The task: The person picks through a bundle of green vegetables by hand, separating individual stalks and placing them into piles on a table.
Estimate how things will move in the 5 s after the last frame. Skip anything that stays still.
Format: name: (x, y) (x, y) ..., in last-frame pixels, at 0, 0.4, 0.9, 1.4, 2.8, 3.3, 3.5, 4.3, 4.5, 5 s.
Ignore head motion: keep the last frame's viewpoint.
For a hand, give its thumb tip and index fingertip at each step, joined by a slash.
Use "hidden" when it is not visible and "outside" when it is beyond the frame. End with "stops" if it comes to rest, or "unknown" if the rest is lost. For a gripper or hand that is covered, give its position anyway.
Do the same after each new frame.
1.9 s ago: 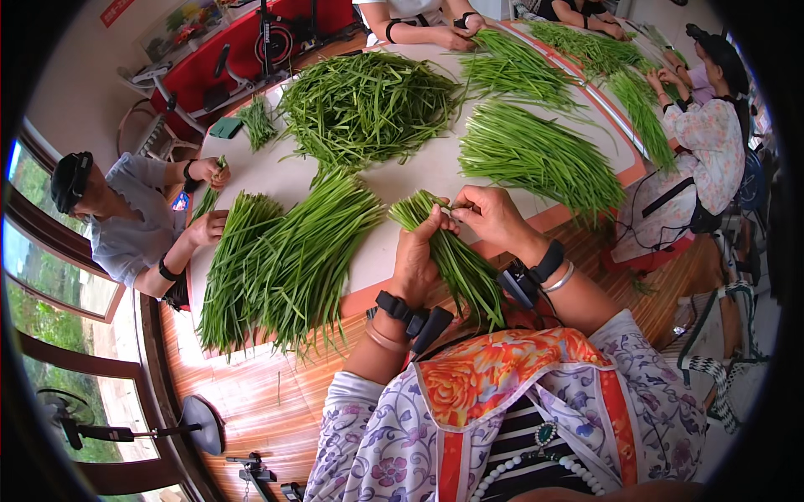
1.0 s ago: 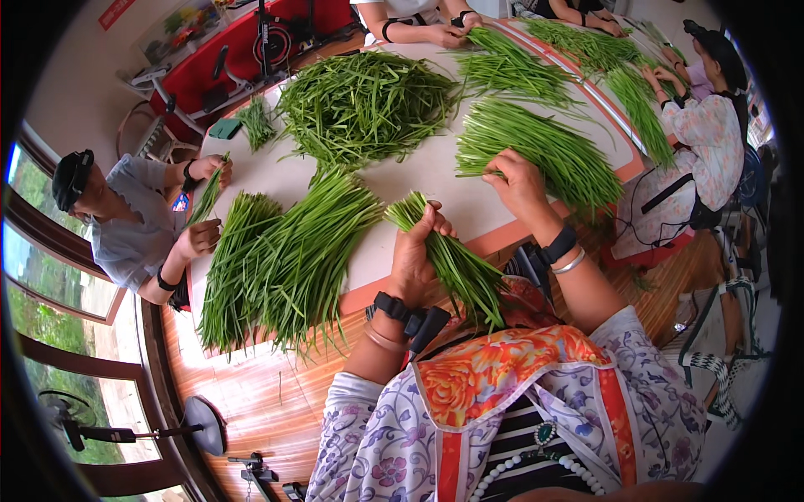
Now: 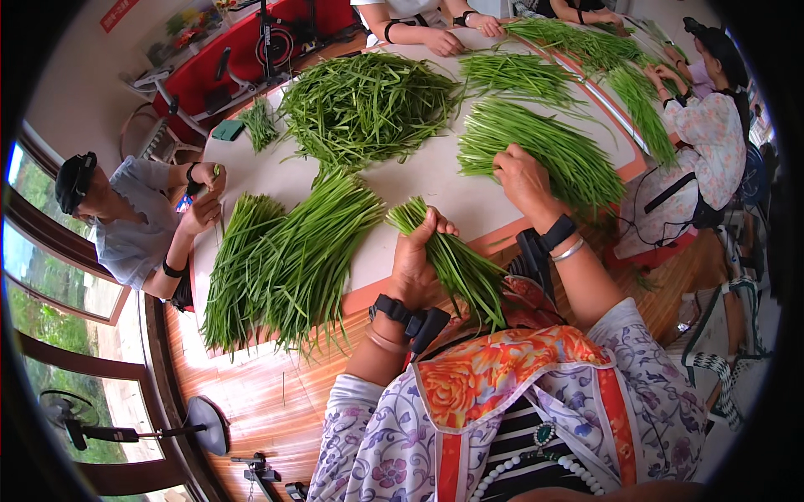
single chive stalk: hidden (481, 173) (468, 214) hidden hidden hidden hidden hidden hidden hidden
single chive stalk: hidden hidden (471, 183) (474, 186) (463, 204) (460, 224) (457, 226) (450, 226) hidden hidden
left hand: (431, 205)/(435, 220) (430, 204)/(440, 207) (426, 210)/(433, 215) (416, 209)/(424, 218) (436, 204)/(444, 199) (433, 212)/(437, 223) (432, 214)/(436, 224) (427, 214)/(429, 224) (427, 214)/(429, 224) (437, 209)/(440, 217)
right hand: (498, 168)/(500, 162) (483, 175)/(487, 168) (491, 208)/(493, 202) (486, 185)/(490, 180) (472, 201)/(477, 199) (465, 222)/(471, 218) (465, 226)/(472, 222) (458, 225)/(463, 220) (456, 231)/(463, 226) (455, 235)/(464, 230)

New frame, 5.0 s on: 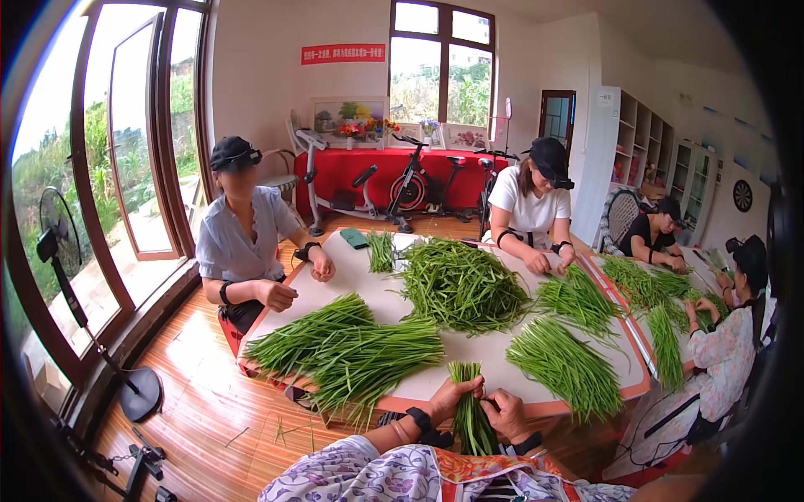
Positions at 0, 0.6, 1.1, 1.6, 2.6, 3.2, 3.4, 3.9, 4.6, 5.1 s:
left hand: (481, 374)/(480, 380) (490, 376)/(483, 383) (492, 382)/(486, 389) (483, 376)/(478, 385) (481, 373)/(478, 383) (484, 378)/(486, 377) (485, 380)/(487, 379) (467, 362)/(470, 367) (479, 370)/(480, 379) (481, 372)/(486, 371)
right hand: (483, 398)/(491, 398) (572, 449)/(574, 453) (563, 465)/(561, 467) (550, 391)/(552, 392) (527, 364)/(530, 362) (493, 380)/(496, 371) (493, 381)/(497, 369) (522, 383)/(527, 381) (525, 366)/(529, 362) (505, 382)/(510, 374)

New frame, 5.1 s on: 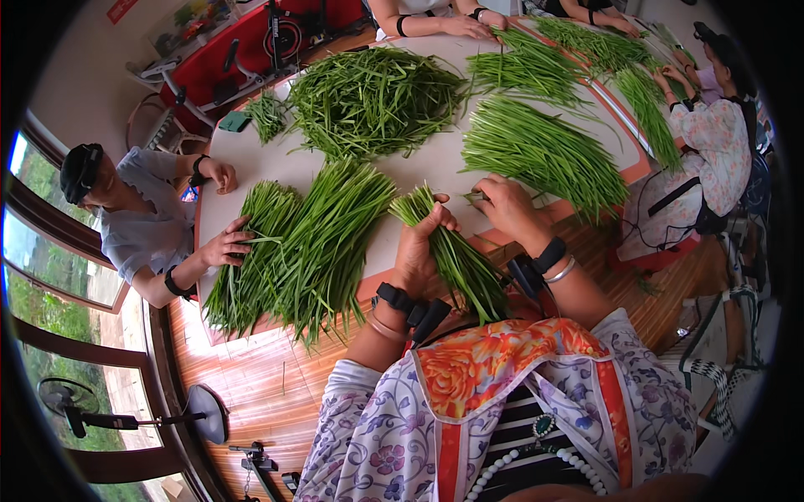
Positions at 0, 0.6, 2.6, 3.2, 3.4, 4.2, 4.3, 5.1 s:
right hand: (476, 197)/(477, 184) (469, 170)/(472, 168) (489, 173)/(493, 170) (492, 176)/(497, 173) (497, 169)/(502, 165) (457, 203)/(462, 205) (463, 197)/(470, 199) (493, 169)/(496, 166)

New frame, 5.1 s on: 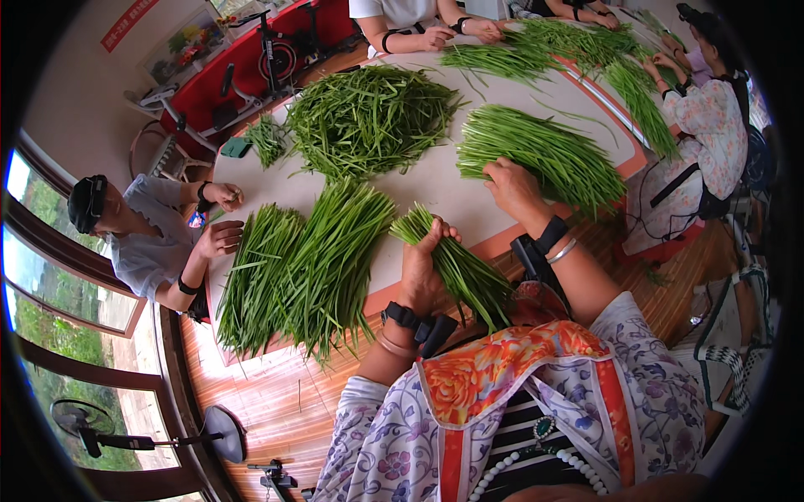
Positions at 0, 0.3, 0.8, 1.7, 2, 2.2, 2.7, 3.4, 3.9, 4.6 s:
thick bundle of green chives: (452, 261) (452, 261) (455, 263) (449, 262) (454, 261) (454, 262) (453, 262) (455, 263) (456, 262) (414, 251)
single chive stalk: hidden hidden hidden (486, 184) (462, 201) (459, 217) (462, 217) (458, 217) hidden hidden
left hand: (437, 216)/(442, 221) (438, 217)/(442, 220) (444, 220)/(445, 218) (437, 218)/(441, 221) (444, 217)/(445, 208) (441, 215)/(445, 217) (436, 215)/(443, 219) (444, 216)/(449, 209) (447, 216)/(458, 209) (336, 201)/(350, 199)
right hand: (489, 178)/(492, 175) (488, 178)/(491, 174) (456, 221)/(463, 219) (490, 182)/(494, 177) (468, 203)/(470, 198) (458, 218)/(464, 215) (459, 218)/(466, 216) (459, 219)/(466, 216) (459, 229)/(464, 224) (477, 220)/(472, 226)

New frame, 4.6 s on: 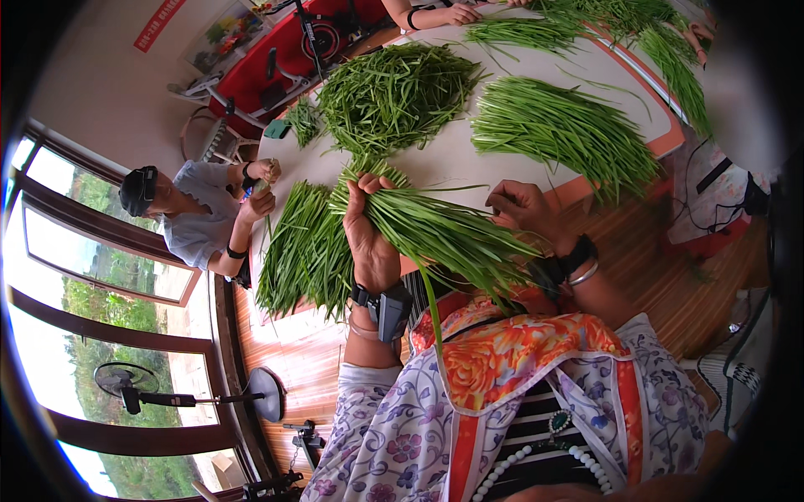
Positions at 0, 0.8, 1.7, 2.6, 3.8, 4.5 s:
thick bundle of green chives: (425, 226) (225, 254) (360, 229) (359, 221) stops
left hand: (343, 179)/(356, 177) (246, 214)/(235, 209) (388, 197)/(357, 156) (378, 196)/(360, 156) (474, 197)/(471, 191) (457, 195)/(459, 194)
right hand: (492, 196)/(489, 202) (485, 209)/(486, 211) (486, 210)/(487, 211) (480, 207)/(489, 207) (521, 156)/(520, 149) (522, 145)/(527, 141)

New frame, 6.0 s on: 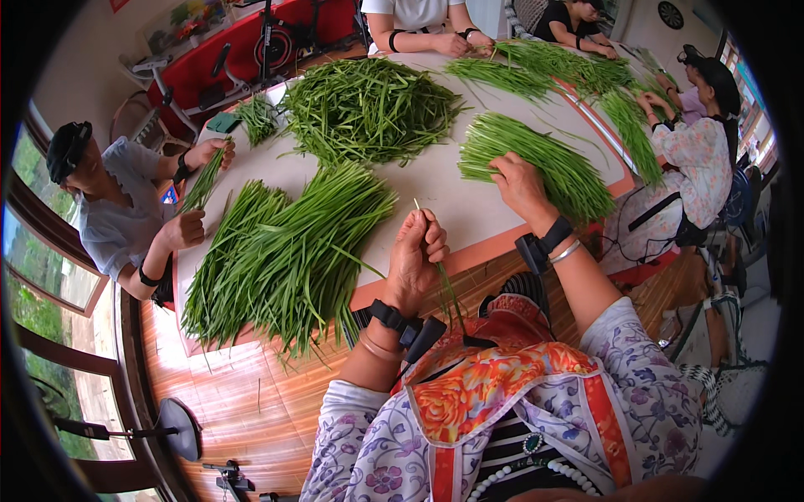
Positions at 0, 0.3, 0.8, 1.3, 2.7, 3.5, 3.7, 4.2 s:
thin bunch of a few chive stalks: (437, 261) (437, 262) (438, 261) (438, 259) (435, 235) (430, 218) (439, 211) (455, 203)
single chive stalk: hidden hidden hidden (459, 183) (473, 231) hidden hidden hidden
left hand: (416, 207)/(427, 213) (426, 211)/(433, 216) (426, 210)/(432, 216) (427, 208)/(436, 201) (444, 208)/(458, 223) (416, 180)/(431, 189) (438, 174)/(448, 182) (459, 167)/(462, 172)
right hand: (494, 172)/(493, 166) (492, 166)/(493, 162) (492, 167)/(495, 166) (474, 181)/(473, 174) (490, 232)/(487, 229) (504, 204)/(498, 206) (507, 184)/(488, 172) (501, 187)/(477, 166)

